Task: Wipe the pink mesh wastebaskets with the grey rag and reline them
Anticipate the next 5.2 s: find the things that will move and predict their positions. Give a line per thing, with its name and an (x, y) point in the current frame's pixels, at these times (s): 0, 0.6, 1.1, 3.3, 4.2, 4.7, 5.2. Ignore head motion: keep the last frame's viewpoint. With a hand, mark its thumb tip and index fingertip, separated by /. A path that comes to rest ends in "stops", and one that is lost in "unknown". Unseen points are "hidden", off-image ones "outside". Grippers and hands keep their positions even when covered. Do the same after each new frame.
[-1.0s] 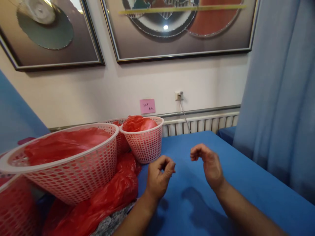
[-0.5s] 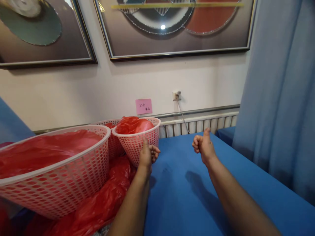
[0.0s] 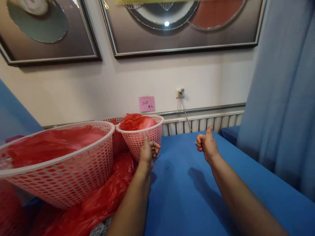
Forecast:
grey rag: (101, 229) (101, 229) (101, 229) (176, 189) (181, 200) (203, 171) (211, 184)
small pink mesh wastebasket: (140, 140) (140, 140) (140, 140) (140, 140) (140, 140) (155, 137) (184, 148)
red plastic bin liner: (138, 123) (138, 123) (138, 123) (138, 123) (138, 123) (151, 127) (180, 143)
left hand: (144, 133)/(159, 148) (147, 135)/(161, 150) (178, 160)/(179, 174) (168, 182)/(165, 167) (153, 168)/(153, 155) (159, 144)/(159, 146) (183, 182)/(185, 177)
right hand: (211, 126)/(200, 143) (206, 128)/(196, 146) (177, 165)/(175, 182) (184, 173)/(180, 171) (181, 177)/(180, 174) (200, 152)/(198, 156) (205, 157)/(205, 159)

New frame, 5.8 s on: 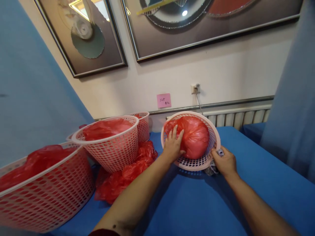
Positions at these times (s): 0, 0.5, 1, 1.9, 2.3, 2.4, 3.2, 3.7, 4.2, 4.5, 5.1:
grey rag: (212, 168) (212, 169) (215, 165) (220, 158) (218, 160) (217, 160) (218, 160) (214, 149) (233, 154) (244, 157) (238, 163)
small pink mesh wastebasket: (191, 140) (186, 147) (203, 138) (208, 128) (203, 132) (201, 133) (201, 133) (196, 133) (202, 140) (198, 140) (197, 140)
red plastic bin liner: (190, 136) (187, 142) (184, 141) (157, 137) stops
left hand: (182, 152)/(183, 130) (179, 142)/(176, 139) (168, 133)/(168, 138) (163, 140)/(162, 136) (163, 145)/(165, 135) (165, 145)/(168, 136) (169, 150)/(168, 144) (191, 128)/(193, 131) (192, 154)/(192, 148) (191, 165)/(194, 160) (188, 164)/(192, 158)
right hand: (212, 149)/(212, 150) (209, 152)/(211, 156) (218, 148)/(220, 152) (227, 142)/(228, 146) (222, 144)/(225, 149) (221, 144)/(224, 150) (222, 143)/(224, 149) (209, 153)/(211, 157) unknown

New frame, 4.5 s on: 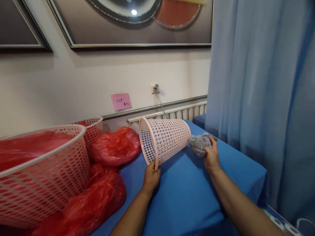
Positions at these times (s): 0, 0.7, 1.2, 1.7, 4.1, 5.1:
grey rag: (199, 144) (197, 150) (168, 137) (168, 142) (163, 161) (191, 139)
left hand: (162, 167)/(163, 160) (158, 167)/(161, 160) (161, 165)/(158, 154) (162, 167)/(164, 161) unknown
right hand: (205, 147)/(209, 137) (198, 156)/(201, 150) (167, 150)/(171, 132) (167, 156)/(168, 141) (168, 173)/(160, 163) (189, 136)/(191, 131)

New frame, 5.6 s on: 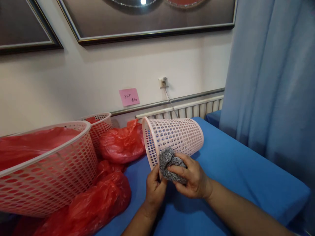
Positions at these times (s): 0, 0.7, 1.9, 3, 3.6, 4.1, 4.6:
grey rag: (172, 165) (185, 142) (173, 162) (198, 139) (195, 139) (176, 150) (172, 156)
left hand: (170, 172)/(169, 164) (169, 178)/(176, 162) (175, 174)/(176, 166) (169, 179)/(178, 161) (170, 171)/(178, 161) (167, 167)/(168, 161) (172, 171)/(174, 162)
right hand: (177, 180)/(168, 168) (188, 151)/(187, 140) (176, 179)/(169, 167) (197, 139)/(198, 132) (195, 141)/(196, 132) (182, 159)/(178, 148) (172, 171)/(170, 155)

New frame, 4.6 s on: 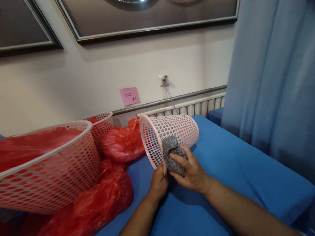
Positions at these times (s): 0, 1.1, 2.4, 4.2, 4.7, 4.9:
grey rag: (173, 155) (205, 135) (201, 135) (174, 161) (192, 139) (177, 162)
left hand: (173, 170)/(175, 161) (174, 176)/(186, 167) (171, 174)/(177, 164) (176, 174)/(180, 167) (174, 171)/(182, 162) (178, 173)/(180, 166)
right hand: (173, 170)/(170, 154) (201, 135)/(207, 128) (199, 138)/(202, 129) (177, 179)/(169, 165) (192, 145)/(193, 134) (178, 178)/(171, 164)

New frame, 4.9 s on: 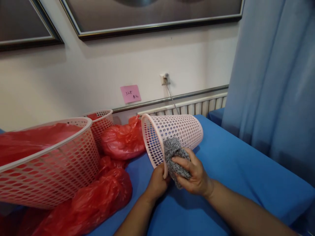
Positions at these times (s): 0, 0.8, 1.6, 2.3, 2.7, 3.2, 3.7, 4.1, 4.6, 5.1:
grey rag: (176, 161) (177, 157) (172, 164) (174, 158) (198, 136) (197, 137) (180, 151) (193, 139) (194, 139) (175, 158)
left hand: (177, 172)/(179, 165) (174, 170)/(181, 163) (171, 167)/(172, 160) (171, 170)/(175, 161) (171, 171)/(177, 162) (171, 167)/(172, 159) (171, 172)/(178, 162) (170, 173)/(180, 161) (168, 167)/(169, 159) (172, 170)/(177, 163)
right hand: (178, 177)/(170, 163) (179, 168)/(174, 153) (178, 176)/(168, 164) (178, 168)/(172, 154) (197, 139)/(200, 130) (197, 140)/(198, 132) (184, 159)/(180, 146) (191, 144)/(193, 133) (194, 142)/(195, 133) (179, 168)/(174, 154)

